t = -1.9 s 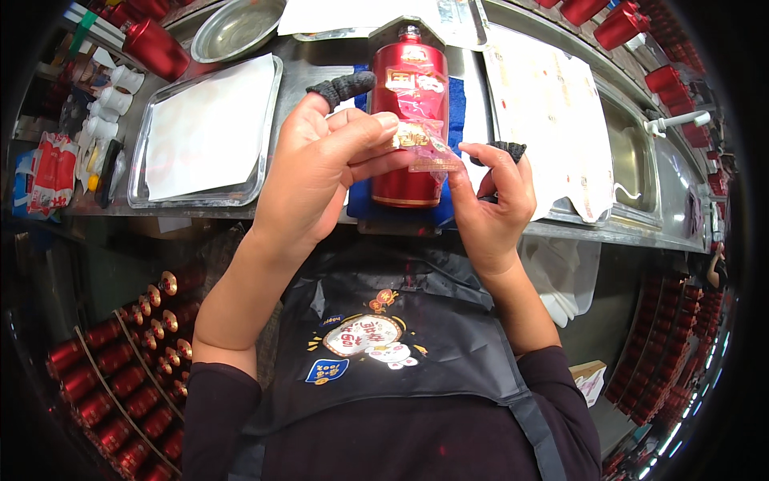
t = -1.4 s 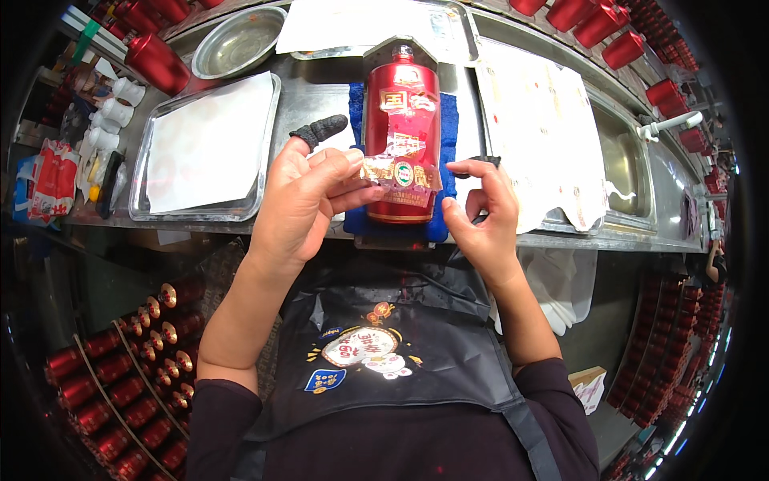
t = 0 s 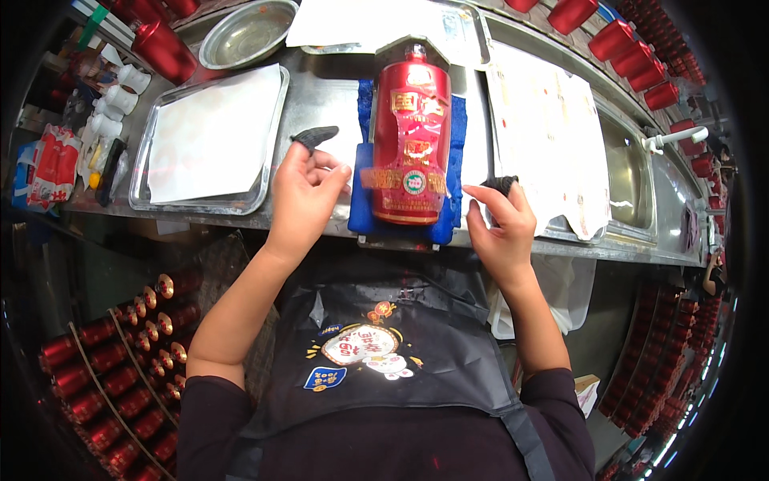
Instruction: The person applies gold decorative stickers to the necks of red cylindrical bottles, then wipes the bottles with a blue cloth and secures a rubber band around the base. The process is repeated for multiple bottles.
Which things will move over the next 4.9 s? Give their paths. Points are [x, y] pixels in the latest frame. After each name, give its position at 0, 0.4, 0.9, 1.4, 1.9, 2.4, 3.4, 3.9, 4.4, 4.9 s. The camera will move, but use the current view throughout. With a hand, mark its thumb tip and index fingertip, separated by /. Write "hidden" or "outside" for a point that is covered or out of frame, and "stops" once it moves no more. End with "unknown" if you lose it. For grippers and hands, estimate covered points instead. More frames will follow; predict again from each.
gold lettering label decal: [416, 147] [418, 156] [420, 154] [437, 161] [438, 163] [431, 158] [418, 162] stops
left hand: [345, 166]/[330, 141] [404, 205]/[397, 123] [406, 210]/[398, 128] [392, 185]/[355, 125] [390, 186]/[349, 127] [420, 195]/[369, 117] [409, 200]/[364, 114] [409, 198]/[360, 115] [405, 128]/[379, 120] [397, 178]/[360, 100]
right hand: [477, 202]/[473, 180] [425, 202]/[429, 137] [416, 161]/[422, 86] [431, 194]/[445, 110] [417, 201]/[437, 108] [420, 175]/[430, 95] [429, 203]/[445, 116] [420, 188]/[431, 109] [420, 165]/[430, 95] [428, 198]/[440, 120]

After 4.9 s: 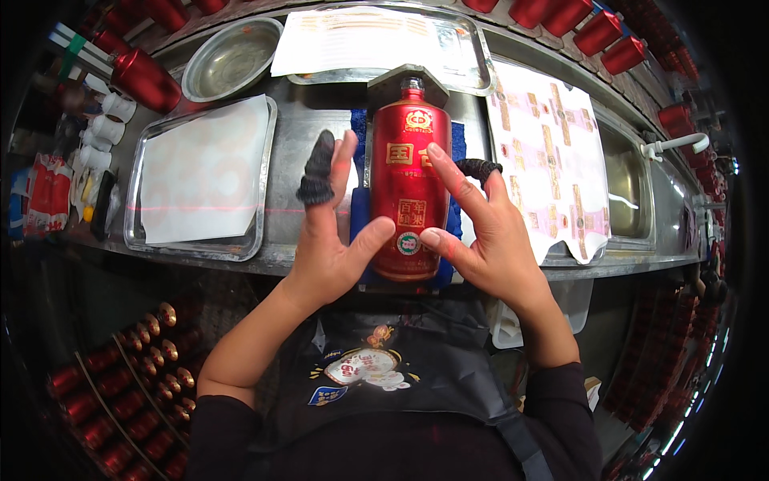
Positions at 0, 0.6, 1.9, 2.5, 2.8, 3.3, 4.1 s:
blue scraper: hidden hidden hidden hidden [530, 176] [461, 85] [484, 110]
left hand: [390, 221]/[349, 141] [390, 232]/[377, 152] [403, 235]/[396, 144] [401, 255]/[390, 153] [403, 263]/[376, 152] [407, 268]/[371, 161] [401, 239]/[370, 155]
right hand: [422, 240]/[433, 156] [437, 233]/[444, 153] [434, 226]/[435, 143] [443, 230]/[450, 155] [547, 155]/[527, 143] [434, 116]/[423, 82] [456, 139]/[461, 112]

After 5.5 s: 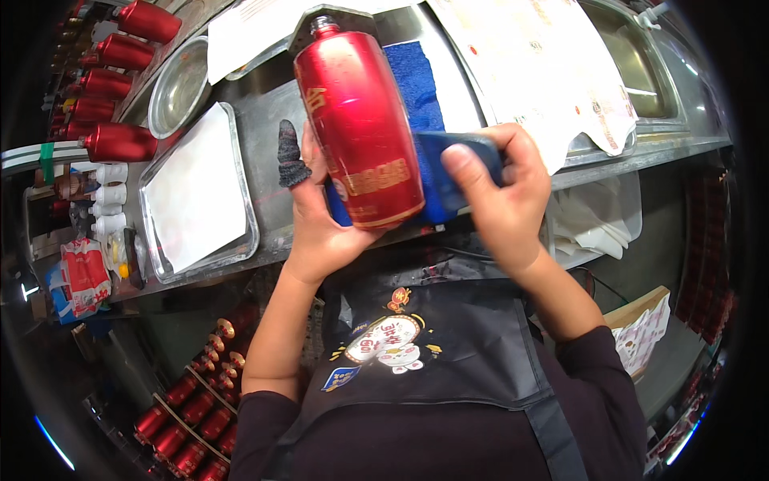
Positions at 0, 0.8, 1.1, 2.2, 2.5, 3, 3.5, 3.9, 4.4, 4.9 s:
gold lettering label decal: [338, 150] [398, 121] [408, 115] [394, 113] [397, 126] [391, 135] [361, 138] [338, 135] [354, 133] [374, 130]
blue scraper: [451, 166] [378, 212] [457, 141] [443, 185] [382, 81] [363, 64] [414, 213] [439, 146] [425, 129] [549, 109]
left hand: [403, 216]/[339, 126] [408, 202]/[323, 118] [409, 210]/[390, 170] [405, 193]/[327, 128] [408, 210]/[320, 138] [399, 217]/[330, 148] [408, 215]/[312, 132] [395, 220]/[329, 137] [404, 216]/[347, 139] [261, 52]/[280, 74]
right hand: [444, 146]/[454, 140] [384, 224]/[375, 203] [441, 141]/[457, 137] [445, 207]/[432, 198] [382, 96]/[386, 79] [381, 91]/[361, 73] [413, 196]/[395, 192] [434, 158]/[442, 151] [413, 134]/[425, 129] [549, 77]/[537, 65]

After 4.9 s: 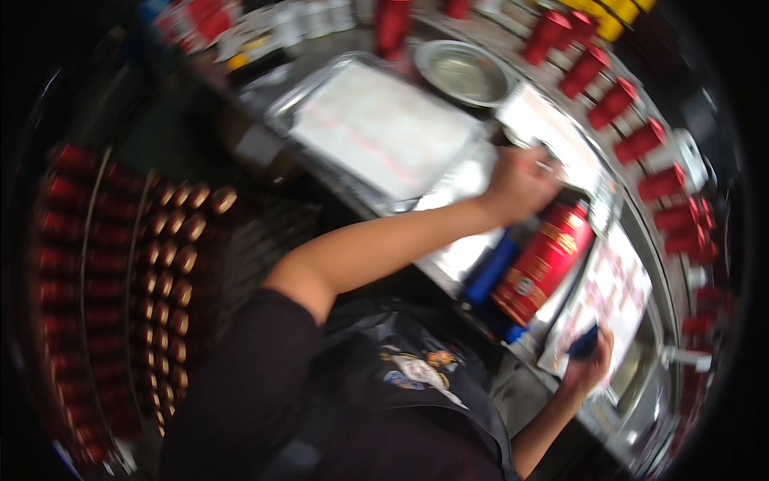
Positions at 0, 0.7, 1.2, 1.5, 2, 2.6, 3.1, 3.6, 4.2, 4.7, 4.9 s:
red bottle with gold shoulder: [544, 259] [372, 268] [220, 237] [221, 240] [220, 201] hidden hidden hidden hidden hidden hidden
gold lettering label decal: [538, 267] [371, 281] hidden hidden hidden hidden hidden hidden hidden hidden hidden
blue scraper: [584, 344] [446, 320] [522, 355] [532, 351] [535, 349] [560, 339] [581, 277] [593, 218] [600, 97] [616, 123] [621, 131]
plain red bottle: [393, 24] [393, 24] [393, 24] [393, 24] [393, 24] [375, 21] [417, 74] [503, 165] [510, 144] stops
plain red bottle: hidden hidden hidden hidden outside outside outside outside [546, 60] [549, 50] [501, 12]
plain red bottle: hidden hidden hidden hidden [496, 4] [496, 4] [496, 4] [496, 4] [588, 80] [601, 92] [608, 99]
left hand: [559, 168]/[542, 183] [346, 202]/[345, 188] [222, 229]/[213, 232] [220, 233]/[212, 236] [214, 180]/[211, 184] [398, 12]/outside outside/[402, 16] [515, 193]/[515, 132] [575, 52]/[547, 11] [567, 37]/[542, 13] outside
right hand: [602, 331]/[602, 320] [441, 333]/[451, 270] [519, 310]/[546, 253] [532, 299]/[564, 249] [539, 305]/[571, 254] [569, 305]/[594, 274] [535, 273]/[562, 226] [598, 176]/[615, 158] [582, 65]/[603, 76] [603, 90]/[618, 97] [611, 97]/[627, 106]

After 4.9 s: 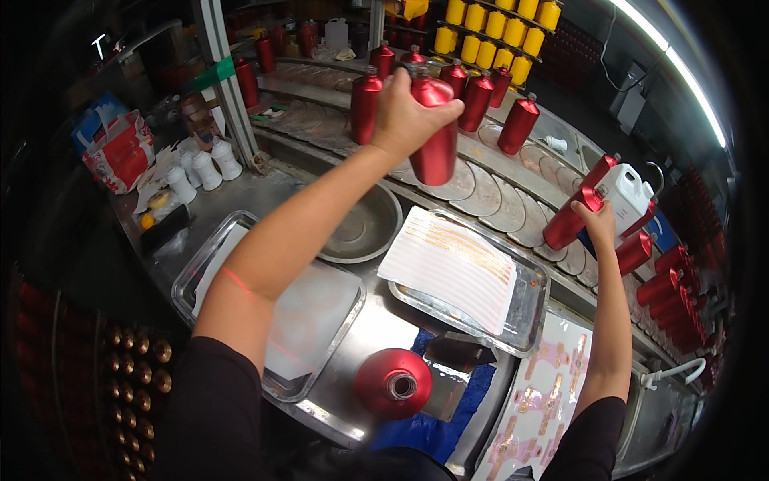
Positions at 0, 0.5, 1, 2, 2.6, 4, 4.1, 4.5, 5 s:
blue scraper: [588, 240] [498, 196] [302, 181] [331, 179] hidden [315, 397] [315, 397] [316, 399] [318, 392]
plain red bottle: [434, 130] [219, 179] [208, 176] stops
plain red bottle: [572, 218] [442, 159] [277, 187] [275, 196] [274, 177] stops
white translucent cover sheet: [300, 315] [300, 315] [300, 315] [270, 297] [274, 296] [268, 297] [268, 299] [268, 297] [278, 287]
left hand: [458, 107]/[417, 86] [227, 146]/[197, 145] [261, 271]/[248, 254] [310, 367]/[309, 348] [293, 343]/[295, 319] [307, 342]/[312, 316] [304, 347]/[310, 319] [304, 349]/[308, 320] [286, 258]/[286, 250]
right hand: [577, 203]/[598, 204] [451, 144]/[474, 126] [256, 162]/[297, 139] [274, 166]/[317, 123] [341, 457]/[338, 433] [310, 353]/[322, 339] [308, 353]/[320, 344] [310, 353]/[319, 344] [318, 352]/[322, 352]

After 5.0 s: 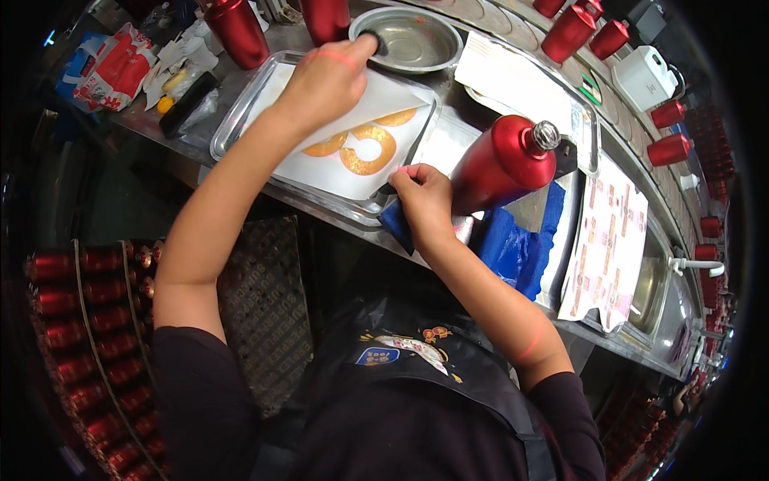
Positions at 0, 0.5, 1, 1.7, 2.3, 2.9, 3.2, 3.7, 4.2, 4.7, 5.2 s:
blue scraper: [395, 224] [395, 244] [451, 107] hidden hidden [470, 323] [429, 297] [526, 317] hidden hidden hidden
white translucent cover sheet: [348, 102] [331, 27] [571, 291] [608, 400] hidden hidden hidden hidden hidden hidden hidden
gold C-shaped sticker: hidden hidden hidden [285, 80] [285, 80] [270, 96] [398, 186] [485, 229] [506, 154] [503, 167] [503, 177]
left hand: [358, 69]/[358, 59] outside unknown
right hand: [393, 176]/[395, 178] [390, 191]/[412, 174] [468, 12]/outside [605, 422]/[594, 425] [588, 387]/[585, 385] [463, 260]/[456, 233] [425, 233]/[396, 217] [533, 255]/[519, 231] [560, 149]/[565, 114] [536, 173]/[560, 123] [543, 174]/[560, 126]

